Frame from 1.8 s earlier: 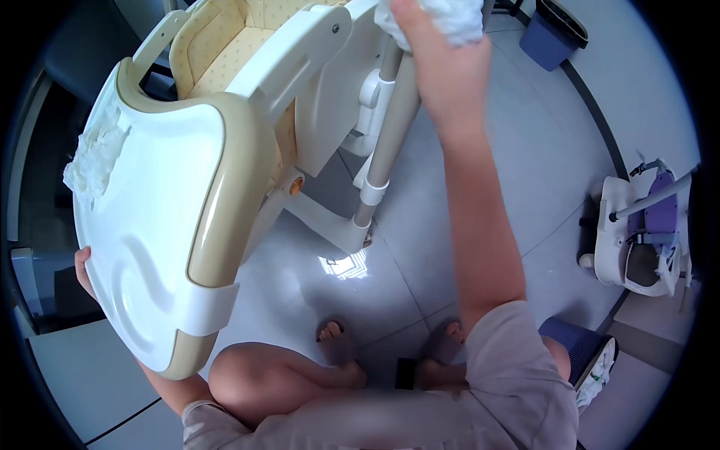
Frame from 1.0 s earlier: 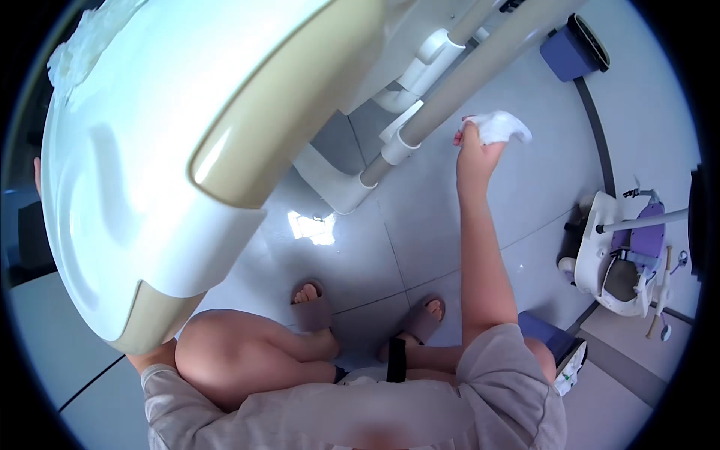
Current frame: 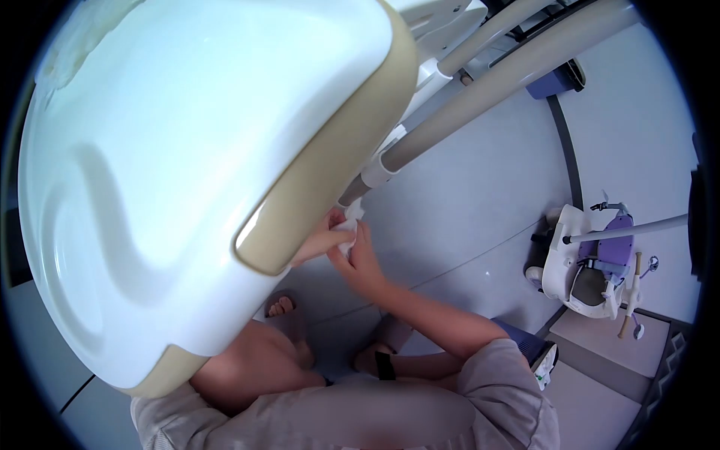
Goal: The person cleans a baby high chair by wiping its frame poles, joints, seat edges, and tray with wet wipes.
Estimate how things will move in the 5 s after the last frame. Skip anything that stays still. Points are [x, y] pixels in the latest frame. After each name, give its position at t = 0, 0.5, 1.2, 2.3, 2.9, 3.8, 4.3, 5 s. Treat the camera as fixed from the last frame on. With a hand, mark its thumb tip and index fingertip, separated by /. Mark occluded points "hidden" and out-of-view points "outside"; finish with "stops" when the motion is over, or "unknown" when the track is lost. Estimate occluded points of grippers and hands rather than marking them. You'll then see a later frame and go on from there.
white wet wipe: [350, 222] [474, 70] [467, 63] [483, 83] [449, 120] [466, 106] [453, 113] [448, 91]
left hand: [347, 237]/[342, 226] [383, 210]/[371, 174] [375, 192]/[372, 181] [355, 211]/[355, 196] [338, 217]/[340, 192] [431, 107]/[445, 76] [429, 104]/[453, 60] [435, 105]/[448, 77]
right hand: [331, 248]/[341, 223] [467, 90]/[479, 68] [433, 81]/[447, 52] [480, 93]/[487, 73] [436, 123]/[435, 101] [481, 99]/[455, 65] [458, 86]/[458, 71] [452, 84]/[466, 71]

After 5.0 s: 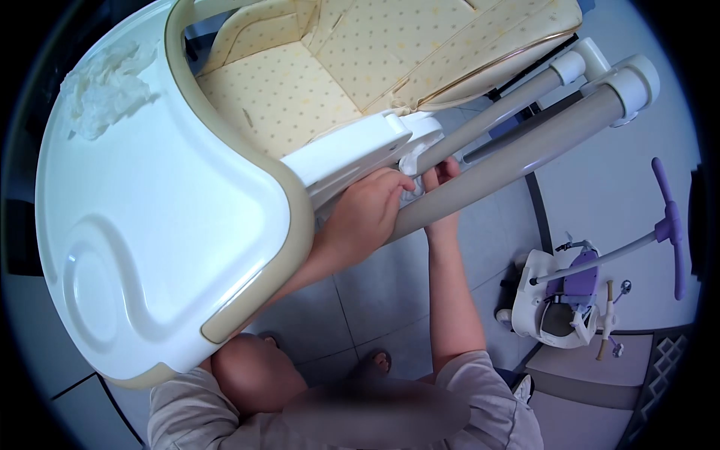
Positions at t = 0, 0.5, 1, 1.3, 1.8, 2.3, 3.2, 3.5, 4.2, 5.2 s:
white wet wipe: [411, 171] [411, 169] [408, 168] [410, 171] [413, 169] [401, 174] [376, 193] [367, 198] [429, 244] [393, 160]
left hand: [397, 187]/[408, 165] [382, 214]/[401, 166] [375, 221]/[390, 180] [375, 220]/[397, 184] [404, 215]/[410, 195] [391, 235]/[396, 196] [377, 271]/[348, 243] [373, 266]/[347, 240] [357, 276]/[337, 253] [346, 278]/[342, 254]
right hand: [416, 163]/[429, 150] [415, 175]/[423, 171] [409, 184]/[431, 160] [422, 172]/[431, 161] [422, 173]/[432, 162] [414, 179]/[429, 163] [397, 202]/[400, 171] [401, 198]/[396, 182] [434, 209]/[433, 209] [356, 186]/[382, 128]

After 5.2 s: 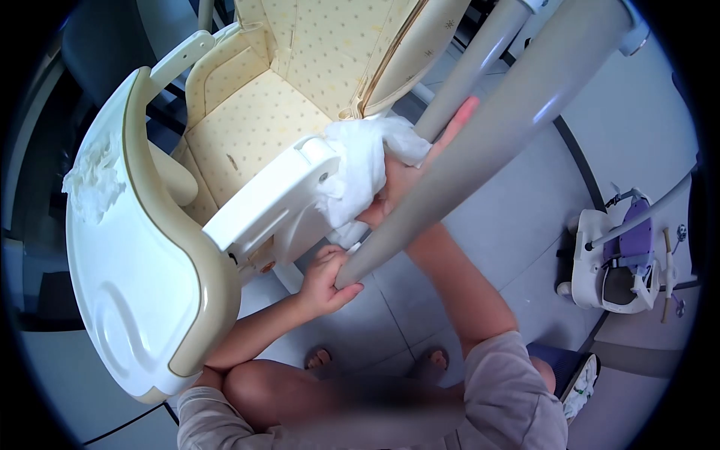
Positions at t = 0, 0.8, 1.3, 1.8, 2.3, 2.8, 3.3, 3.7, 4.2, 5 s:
white wet wipe: [360, 163] [388, 143] [520, 204] [494, 265] [455, 331] [230, 377] [287, 194] [299, 188] [296, 190] [269, 206]
left hand: [362, 289]/[354, 265] [361, 292]/[356, 239] [387, 266]/[367, 260] [356, 303]/[341, 297] [353, 317]/[337, 299] [176, 389]/[170, 330] [236, 205]/[278, 209] [257, 199]/[311, 200] [257, 198]/[307, 198] [235, 207]/[301, 202]
right hand: [330, 201]/[336, 135] [388, 152]/[375, 135] [530, 190]/[517, 178] [404, 199]/[407, 179] [441, 322]/[446, 294] [406, 417]/[475, 388] [357, 328]/[386, 283] [358, 339]/[392, 279] [356, 330]/[366, 313] [358, 339]/[385, 294]

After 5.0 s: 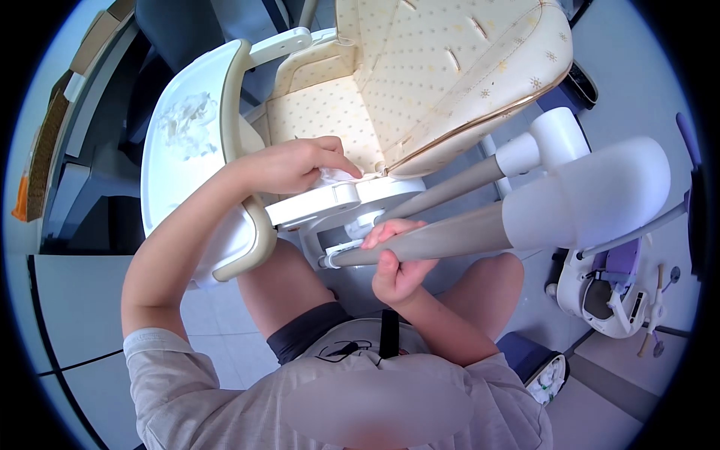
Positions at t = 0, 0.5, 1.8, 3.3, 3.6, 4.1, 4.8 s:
white wet wipe: [335, 177] [340, 174] [342, 174] [304, 248] [363, 247] [314, 190] [323, 185]
left hand: [312, 174]/[355, 178] [319, 175]/[362, 179] [316, 175]/[361, 178] [263, 248]/[294, 237] [348, 265]/[354, 239] [289, 238]/[300, 207] [323, 237]/[330, 207]
right hand: [377, 254]/[395, 235] [380, 255]/[413, 223] [374, 253]/[404, 235] [412, 246]/[400, 223] [391, 236]/[382, 218] [437, 187]/[351, 179] [440, 202]/[348, 180]

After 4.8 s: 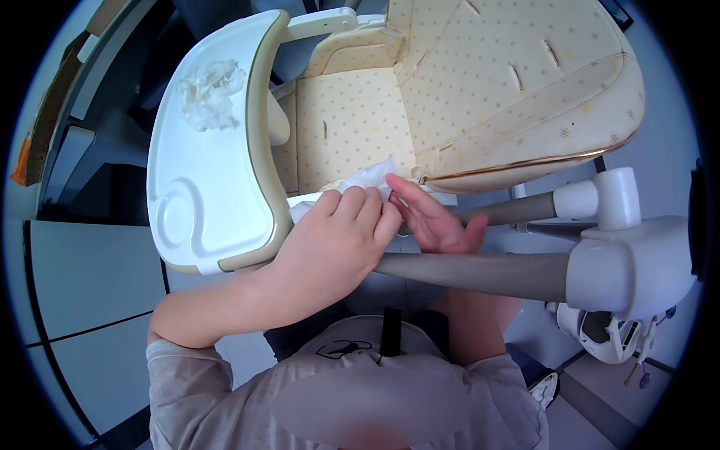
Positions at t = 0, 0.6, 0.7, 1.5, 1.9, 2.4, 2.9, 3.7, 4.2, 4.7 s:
white wet wipe: [369, 180] [381, 199] [316, 218] [375, 189] [396, 190] [349, 210] [370, 183] [369, 212] [320, 162] [377, 193]
left hand: [362, 237]/[375, 206] [357, 223]/[368, 212] [322, 213]/[330, 199] [372, 239]/[389, 196] [392, 237]/[409, 200] [348, 227]/[355, 214] [360, 217]/[377, 198] [360, 214]/[372, 202] [326, 178]/[329, 170] [365, 209]/[373, 195]
right hand: [498, 218]/[392, 177] [487, 216]/[394, 171] [486, 214]/[400, 166] [471, 217]/[412, 162] [452, 230]/[413, 165] [449, 226]/[415, 165] [446, 226]/[415, 164] [445, 229]/[416, 166] stops

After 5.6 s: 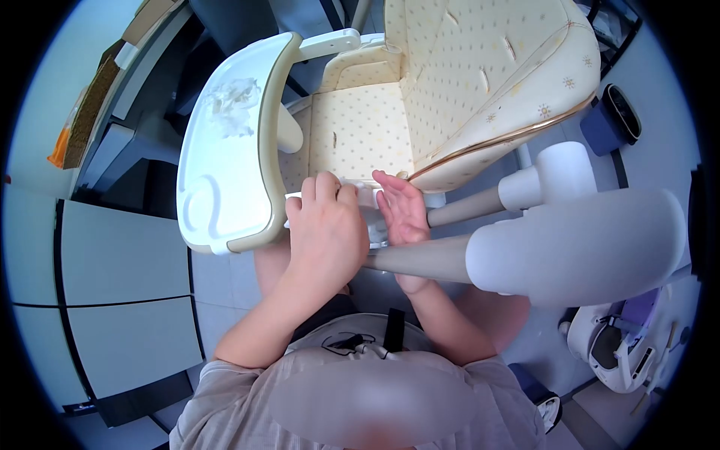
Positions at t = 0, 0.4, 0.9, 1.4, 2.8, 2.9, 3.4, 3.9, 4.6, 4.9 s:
white wet wipe: [351, 189] [355, 194] [274, 183] [356, 199] [354, 199] [344, 202] [371, 293] [424, 199] [455, 203] [447, 195]
left hand: [349, 213]/[350, 194] [349, 201]/[354, 192] [262, 166]/[265, 151] [339, 216]/[348, 197] [345, 210]/[356, 189] [348, 202]/[354, 186] [358, 279]/[371, 269] [379, 225]/[376, 222] [379, 229]/[372, 223] [383, 222]/[374, 220]
right hand: [401, 222]/[387, 172] [404, 224]/[389, 174] [404, 226]/[392, 176] [402, 224]/[391, 176] [409, 230]/[391, 227] [421, 243]/[406, 240] [364, 300]/[371, 278] [410, 203]/[427, 186] [443, 200]/[450, 188] [436, 185]/[434, 163]

